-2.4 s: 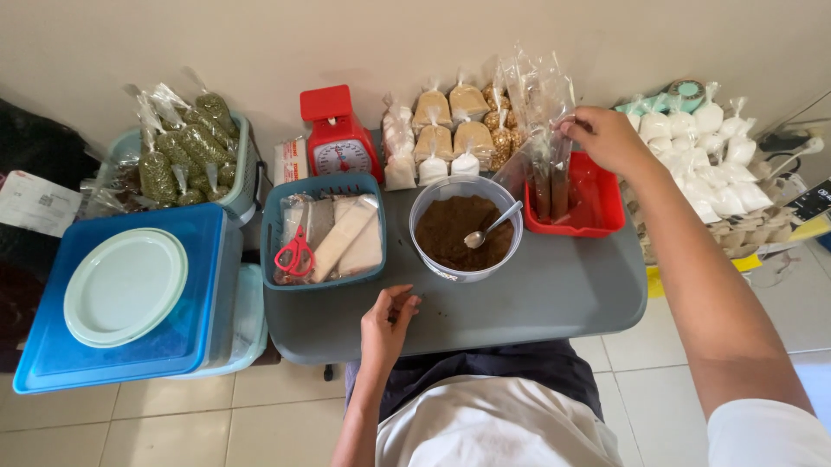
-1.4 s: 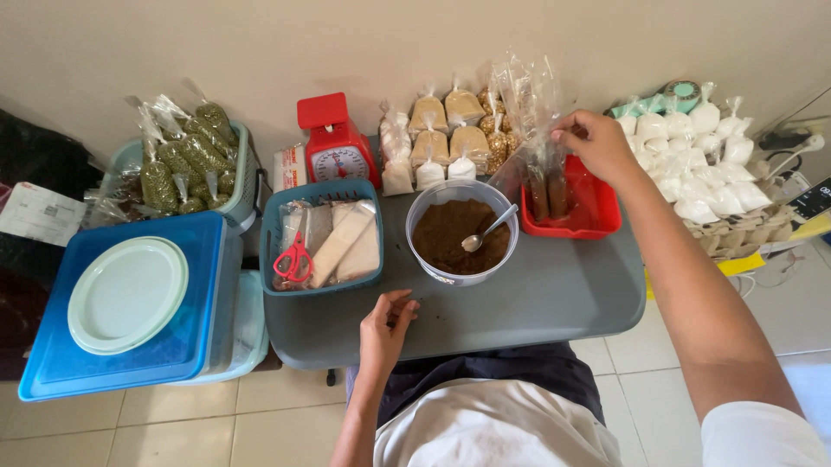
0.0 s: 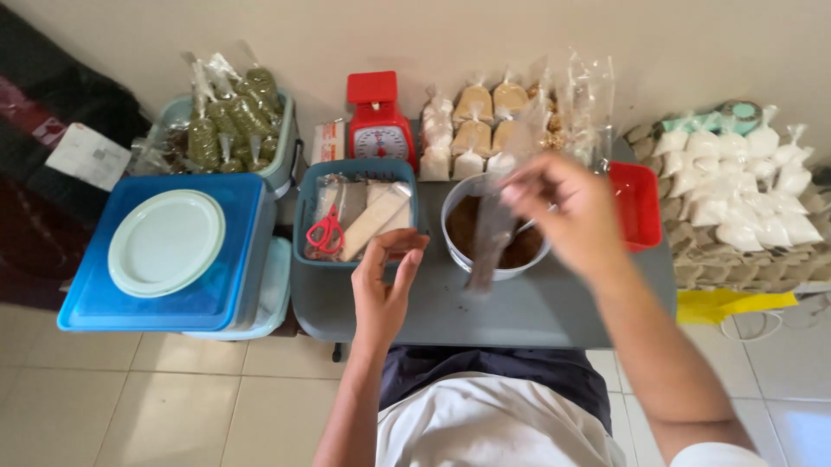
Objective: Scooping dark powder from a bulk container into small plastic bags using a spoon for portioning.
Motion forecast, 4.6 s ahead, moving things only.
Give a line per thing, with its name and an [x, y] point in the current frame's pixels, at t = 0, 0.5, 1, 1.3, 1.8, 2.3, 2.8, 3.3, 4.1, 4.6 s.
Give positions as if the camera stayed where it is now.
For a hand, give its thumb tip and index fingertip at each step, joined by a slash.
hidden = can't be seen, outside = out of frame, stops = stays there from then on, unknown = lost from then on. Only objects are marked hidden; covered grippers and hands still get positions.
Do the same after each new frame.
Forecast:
metal spoon: [530, 224] [530, 224] [519, 227] [514, 224] [502, 226] [508, 218] [567, 194] [556, 196] [556, 202] [543, 211]
narrow clear bag with dark powder: [492, 231] [435, 236] [443, 238] [453, 244] [457, 246] [455, 243] [467, 247] [469, 250] stops
left hand: [417, 248]/[415, 230] [440, 234]/[426, 211] [446, 225]/[446, 217] [460, 230]/[459, 221] [461, 234]/[459, 226] [457, 233]/[456, 225] [479, 239]/[472, 223] [482, 241]/[475, 232] [484, 242]/[478, 232] [491, 239]/[485, 229]
right hand: [506, 191]/[507, 179] [428, 240]/[436, 240] [544, 204]/[559, 191] [532, 213]/[536, 208] [500, 220]/[497, 214] [529, 206]/[520, 203] [626, 164]/[603, 171] [604, 162]/[584, 170] [603, 166]/[583, 174] [583, 173]/[563, 181]

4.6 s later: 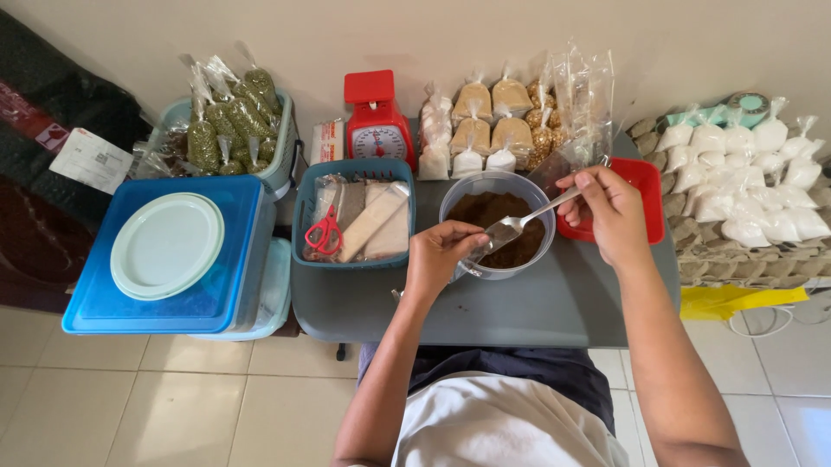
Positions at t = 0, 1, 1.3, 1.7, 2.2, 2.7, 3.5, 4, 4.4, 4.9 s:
metal spoon: [539, 211] [489, 204] [515, 185] [533, 204] [523, 229] stops
narrow clear bag with dark powder: [473, 253] [448, 248] [447, 242] [437, 243] [434, 240] [453, 240] [527, 221] [641, 194] [640, 181] [609, 181]
left hand: [490, 239]/[483, 229] [453, 225]/[452, 210] [444, 221]/[443, 209] [436, 216]/[433, 209] [434, 214]/[427, 203] [452, 221]/[442, 214] [493, 288]/[478, 255] [500, 278]/[495, 255] [424, 290]/[424, 282] [422, 290]/[425, 284]
right hand: [581, 172]/[562, 180] [482, 204]/[477, 201] [563, 160]/[546, 161] [571, 176]/[561, 177] [546, 211]/[548, 202] [436, 272]/[456, 255] [534, 193]/[516, 198] [682, 145]/[653, 150] [667, 141]/[648, 146] [590, 154]/[595, 144]

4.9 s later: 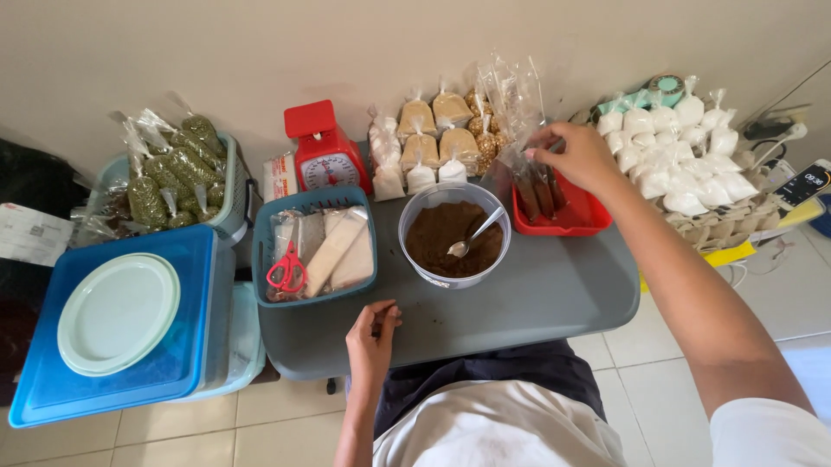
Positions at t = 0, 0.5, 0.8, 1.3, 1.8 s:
left hand: [392, 312]/[393, 305] [392, 312]/[391, 306] [397, 314]/[396, 313] [397, 274]/[403, 263] [454, 249]/[444, 248]
right hand: [527, 154]/[531, 145] [537, 137]/[546, 125] [553, 185]/[562, 190] [531, 243]/[509, 240] [517, 250]/[523, 251]

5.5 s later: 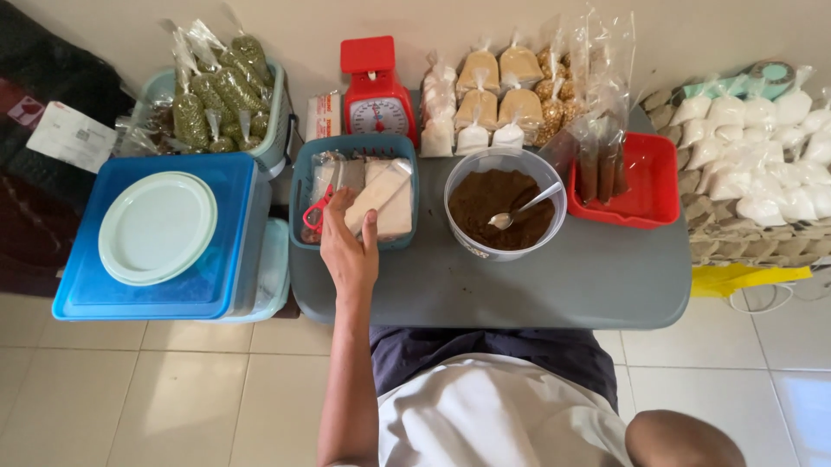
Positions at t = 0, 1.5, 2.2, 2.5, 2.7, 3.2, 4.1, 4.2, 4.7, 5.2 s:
narrow clear plastic bag: hidden hidden [381, 177] [382, 174] [381, 174] [379, 165] [428, 111] [449, 97] [512, 122] [463, 218]
left hand: [374, 213]/[346, 193] [390, 210]/[375, 168] [385, 204]/[372, 164] [390, 196]/[371, 152] [389, 198]/[372, 149] [388, 200]/[376, 166] [383, 198]/[371, 174] [383, 199]/[370, 172] [385, 186]/[373, 160] [455, 224]/[436, 182]

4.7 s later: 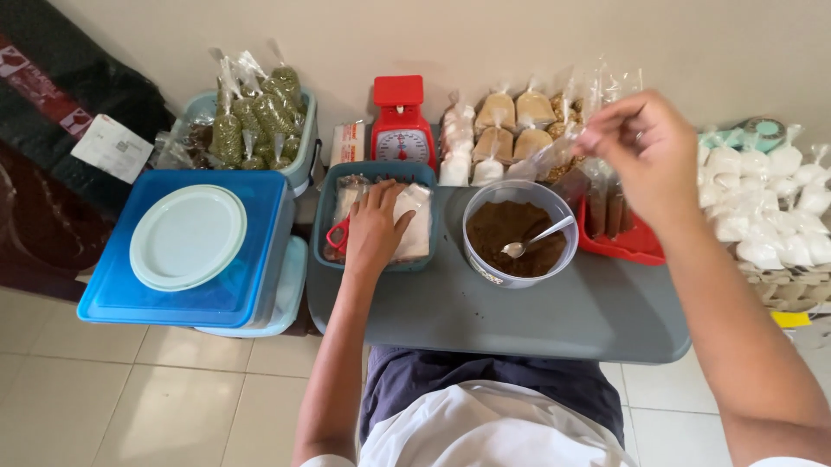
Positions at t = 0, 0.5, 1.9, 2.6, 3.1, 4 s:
narrow clear plastic bag: [541, 161] [492, 245] [477, 264] [467, 252] [473, 249] [474, 249]
left hand: [411, 212]/[401, 187] [480, 251]/[466, 211] [485, 278]/[479, 250] [474, 252]/[468, 237] [479, 248]/[476, 234] [479, 249]/[476, 236]
right hand: [589, 134]/[594, 126] [523, 241]/[515, 231] [489, 265]/[485, 242] [562, 220]/[570, 208] [559, 218]/[569, 203] [551, 227]/[552, 223]

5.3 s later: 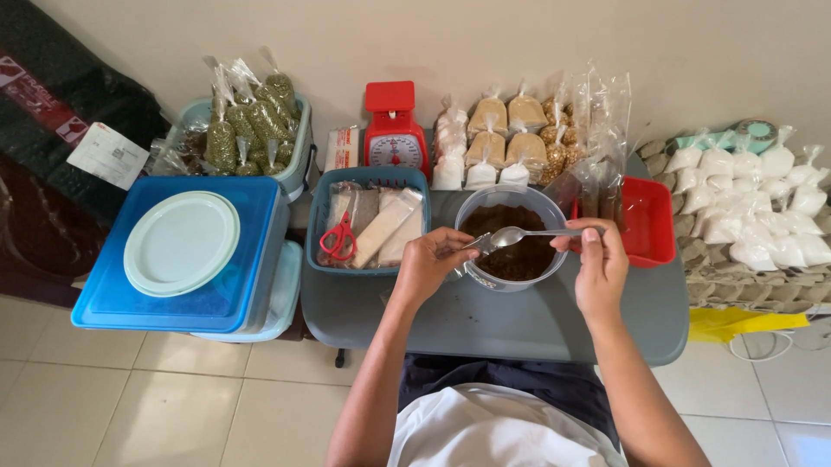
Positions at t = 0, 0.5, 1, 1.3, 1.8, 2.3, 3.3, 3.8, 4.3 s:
metal spoon: [543, 233] [508, 243] [503, 242] [508, 240] [516, 239] [554, 213] [515, 222] [508, 231] [520, 231]
left hand: [477, 258]/[472, 241] [483, 267]/[476, 237] [481, 263]/[478, 236] [477, 263]/[473, 239] [472, 257]/[473, 245] [470, 250]/[470, 242] [462, 244]/[462, 239] stops
right hand: [593, 229]/[569, 228] [538, 229]/[519, 234] [541, 225]/[523, 233] [547, 224]/[529, 232] [553, 223]/[535, 230] [590, 203]/[573, 202] [530, 209]/[522, 211] [514, 224]/[504, 227] [537, 217]/[522, 220]

